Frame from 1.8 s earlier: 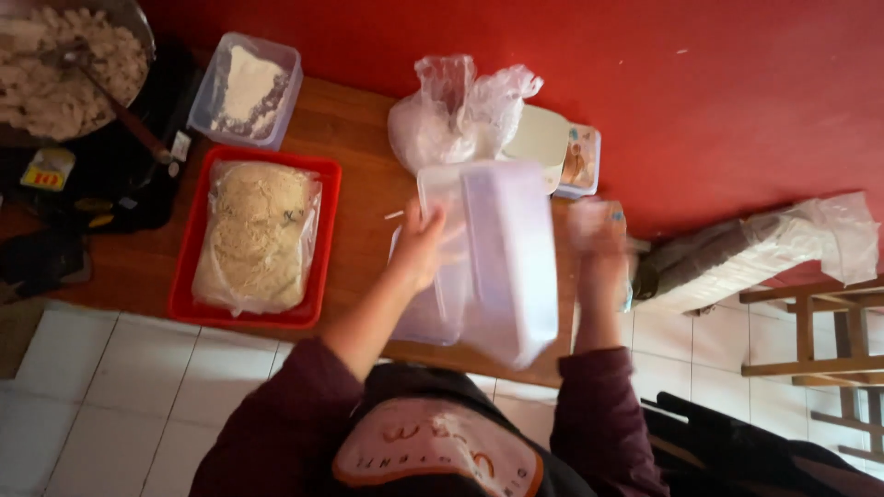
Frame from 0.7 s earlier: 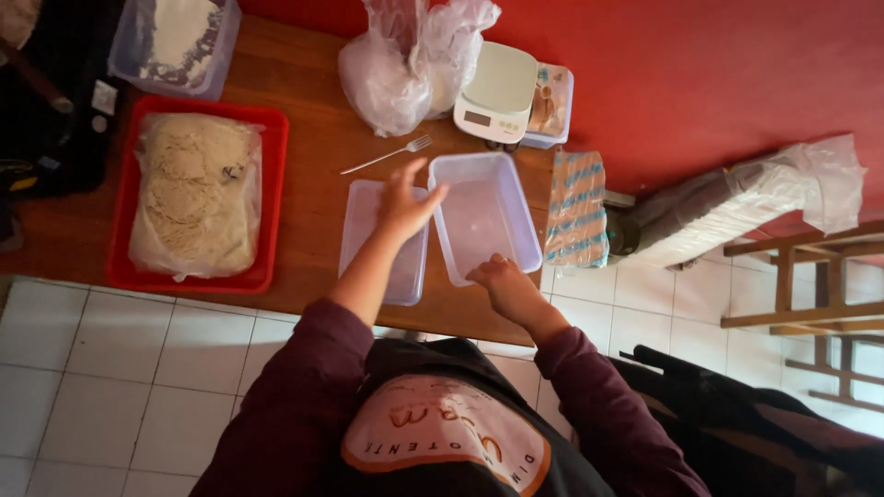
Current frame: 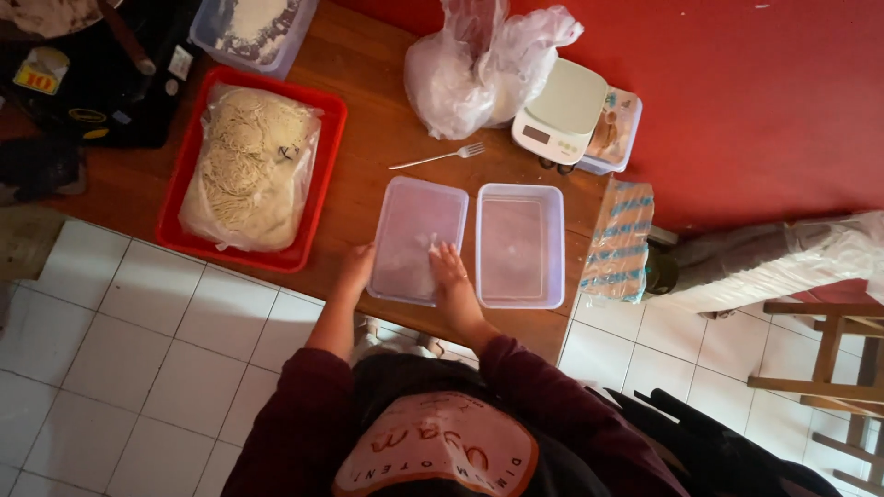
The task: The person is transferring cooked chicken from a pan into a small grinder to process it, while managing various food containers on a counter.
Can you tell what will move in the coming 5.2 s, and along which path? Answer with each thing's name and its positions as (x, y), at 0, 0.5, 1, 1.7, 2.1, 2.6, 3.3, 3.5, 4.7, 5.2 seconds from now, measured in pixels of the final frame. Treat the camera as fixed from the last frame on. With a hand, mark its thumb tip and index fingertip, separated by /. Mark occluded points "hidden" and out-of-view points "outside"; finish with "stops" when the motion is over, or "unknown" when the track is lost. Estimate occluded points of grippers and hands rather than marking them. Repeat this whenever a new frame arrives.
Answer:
translucent plastic container: (418, 240) (411, 223) (409, 207) (421, 246) (364, 202) (350, 151) (285, 99) (301, 98) (329, 93) (328, 109)
left hand: (378, 252)/(379, 250) (357, 224)/(370, 247) (356, 220)/(377, 218) (384, 190)/(391, 179) (341, 131)/(342, 99) (296, 94)/(323, 81) (266, 102)/(313, 66) (283, 105)/(330, 72) (296, 116)/(330, 81) (298, 110)/(324, 82)
right hand: (443, 281)/(431, 250) (390, 299)/(384, 253) (364, 279)/(353, 243) (460, 243)/(453, 237) (342, 293)/(376, 272) (473, 151)/(468, 133) (345, 214)/(328, 193) (405, 209)/(385, 196) (397, 166)/(394, 168) (372, 190)/(367, 182)

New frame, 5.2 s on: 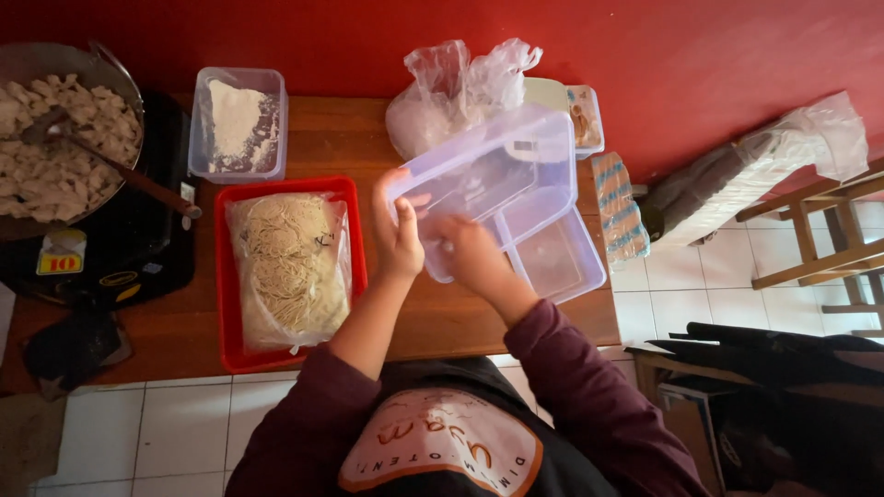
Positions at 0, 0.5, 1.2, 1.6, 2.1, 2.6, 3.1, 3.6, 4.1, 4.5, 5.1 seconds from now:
translucent plastic container: (483, 191) (505, 218) (486, 209) (491, 225) (474, 218) (484, 227) (502, 231) (537, 289) (499, 223) (472, 251) (460, 270)
crumpled white tissue: hidden hidden hidden hidden hidden hidden hidden (562, 243) (530, 219) (509, 203) (561, 177)
left hand: (394, 201)/(396, 170) (432, 201)/(434, 179) (414, 200)/(423, 180) (425, 204)/(433, 185) (416, 220)/(423, 192) (436, 238)/(433, 213) (459, 249)/(450, 231) (524, 282)/(516, 275) (444, 268)/(456, 256) (424, 311)/(440, 306) (404, 335)/(429, 350)
right hand: (440, 245)/(434, 240) (476, 188)/(489, 187) (438, 273)/(432, 272) (516, 195)/(516, 198) (487, 236)/(472, 227) (503, 220)/(490, 215) (509, 309)/(489, 289) (563, 274)/(546, 262) (522, 303)/(502, 284) (529, 233)/(512, 202) (581, 179)/(567, 172)

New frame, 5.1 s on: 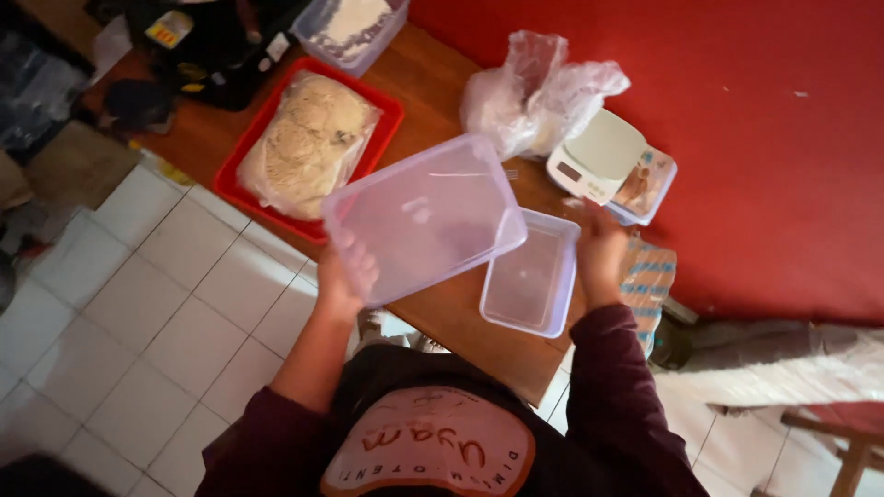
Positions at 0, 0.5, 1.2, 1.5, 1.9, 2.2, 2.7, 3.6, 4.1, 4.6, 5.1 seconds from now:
translucent plastic container: (529, 273) (530, 274) (500, 255) (496, 261) hidden hidden hidden hidden hidden hidden hidden
crumpled white tissue: (572, 203) (586, 260) (586, 260) (586, 260) hidden hidden hidden hidden hidden hidden hidden
left hand: (334, 226)/(344, 252) (438, 260)/(438, 251) (398, 278)/(413, 264) (355, 252)/(366, 233) (118, 211)/(129, 194) outside outside outside outside outside outside
right hand: (587, 215)/(578, 200) (553, 284)/(573, 273) (520, 285)/(537, 289) (519, 218)/(523, 218) (316, 144)/(322, 146) outside outside outside outside outside outside

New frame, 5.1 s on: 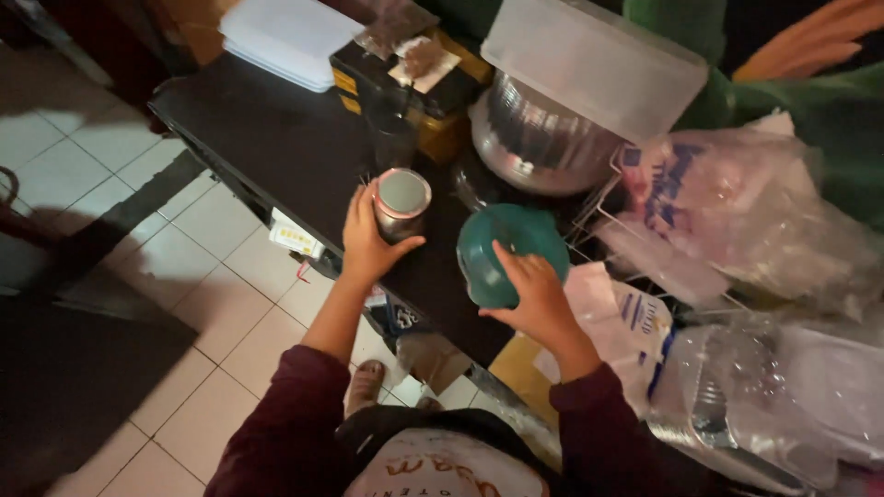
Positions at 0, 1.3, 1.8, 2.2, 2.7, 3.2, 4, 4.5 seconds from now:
green grinder lid: (511, 253) (474, 270) stops
steel grinder bowl: hidden (353, 311) (218, 308) (20, 357) (30, 339) (164, 259) (149, 261) (116, 287)
grinder blade assembly: hidden (348, 300) (191, 303) outside outside (298, 184) (285, 183) (285, 183)
left hand: (427, 241)/(373, 179) (325, 366)/(278, 290) (221, 379)/(142, 305) outside outside/(27, 316) (58, 290)/(152, 248) (51, 306)/(134, 254) (98, 332)/(99, 296)
right hand: (492, 312)/(498, 242) (473, 316)/(462, 267) (211, 335)/(182, 312) outside outside (302, 165)/(307, 162) (151, 274)/(130, 265) (106, 304)/(110, 290)

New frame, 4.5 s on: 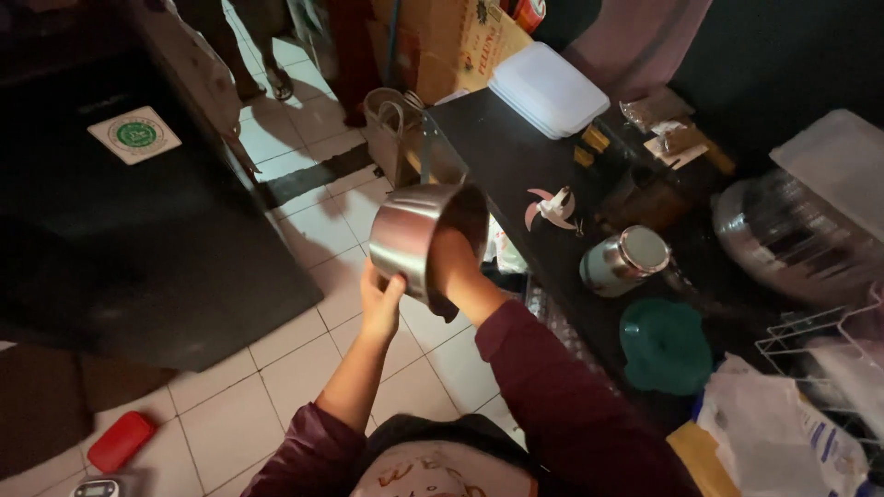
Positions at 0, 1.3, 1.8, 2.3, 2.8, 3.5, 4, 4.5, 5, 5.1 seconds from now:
steel grinder bowl: (428, 244) (510, 118) (521, 102) (525, 87) (582, 335) outside outside outside outside outside
grinder blade assembly: (552, 208) (550, 194) (548, 183) (552, 174) (571, 319) outside outside outside outside outside
left hand: (403, 273)/(396, 245) (500, 92)/(500, 88) (518, 80)/(536, 68) (514, 60)/(541, 49) (582, 253)/(597, 322) outside outside outside outside outside
right hand: (424, 255)/(421, 245) (553, 178)/(568, 165) (552, 183)/(562, 180) (568, 177)/(571, 177) (571, 342)/(581, 339) outside outside outside outside outside

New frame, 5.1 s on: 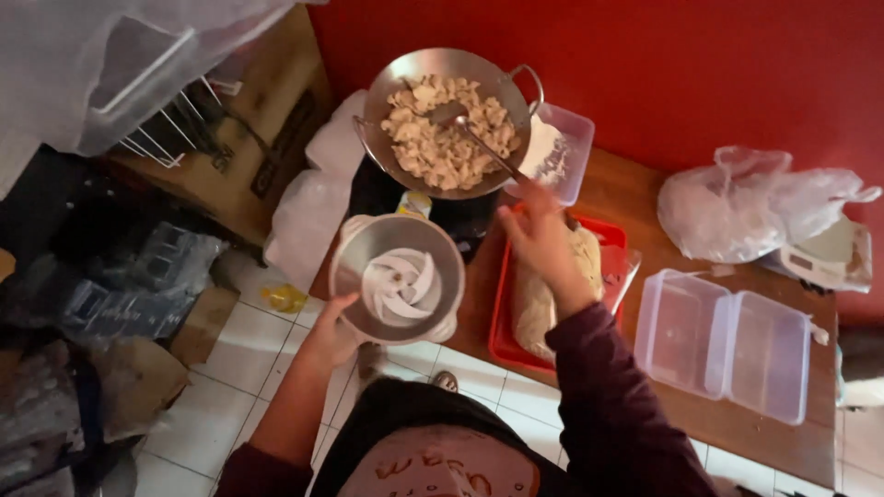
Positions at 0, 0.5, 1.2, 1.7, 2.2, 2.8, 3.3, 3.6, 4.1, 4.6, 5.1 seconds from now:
steel grinder bowl: (396, 279) (302, 122) (283, 66) (275, 102) (287, 128) (276, 97) (316, 52) (349, 44) (324, 41) (275, 61) (275, 75)
grinder blade assembly: (399, 284) (307, 135) (288, 79) (279, 114) (287, 140) (277, 109) (305, 66) (341, 59) (326, 59) (281, 77) (278, 89)
metal spatula with wooden handle: (497, 157) (519, 122) (506, 115) (485, 120) (461, 133) (438, 147) (469, 115) (455, 77) (482, 108) (440, 146) (440, 154)
scoop of cooked chicken pieces: hidden hidden hidden hidden hidden hidden (434, 48) outside (343, 49) (299, 65) (295, 79)
left hand: (342, 293)/(362, 290) (265, 142)/(289, 132) (246, 77)/(270, 78) (248, 113)/(251, 117) (260, 140)/(258, 143) (249, 104)/(244, 108) (289, 55)/(261, 62) (318, 48)/(300, 60) (291, 57)/(308, 66) (248, 78)/(264, 86) (246, 90)/(262, 99)
right hand: (501, 206)/(508, 191) (547, 166)/(551, 146) (529, 157)/(534, 154) (507, 155)/(506, 145) (480, 171)/(481, 166) (468, 182)/(463, 177) (501, 167)/(493, 166) (485, 133)/(483, 110) (508, 156)/(517, 154) (467, 194)/(467, 178) (486, 202)/(481, 187)

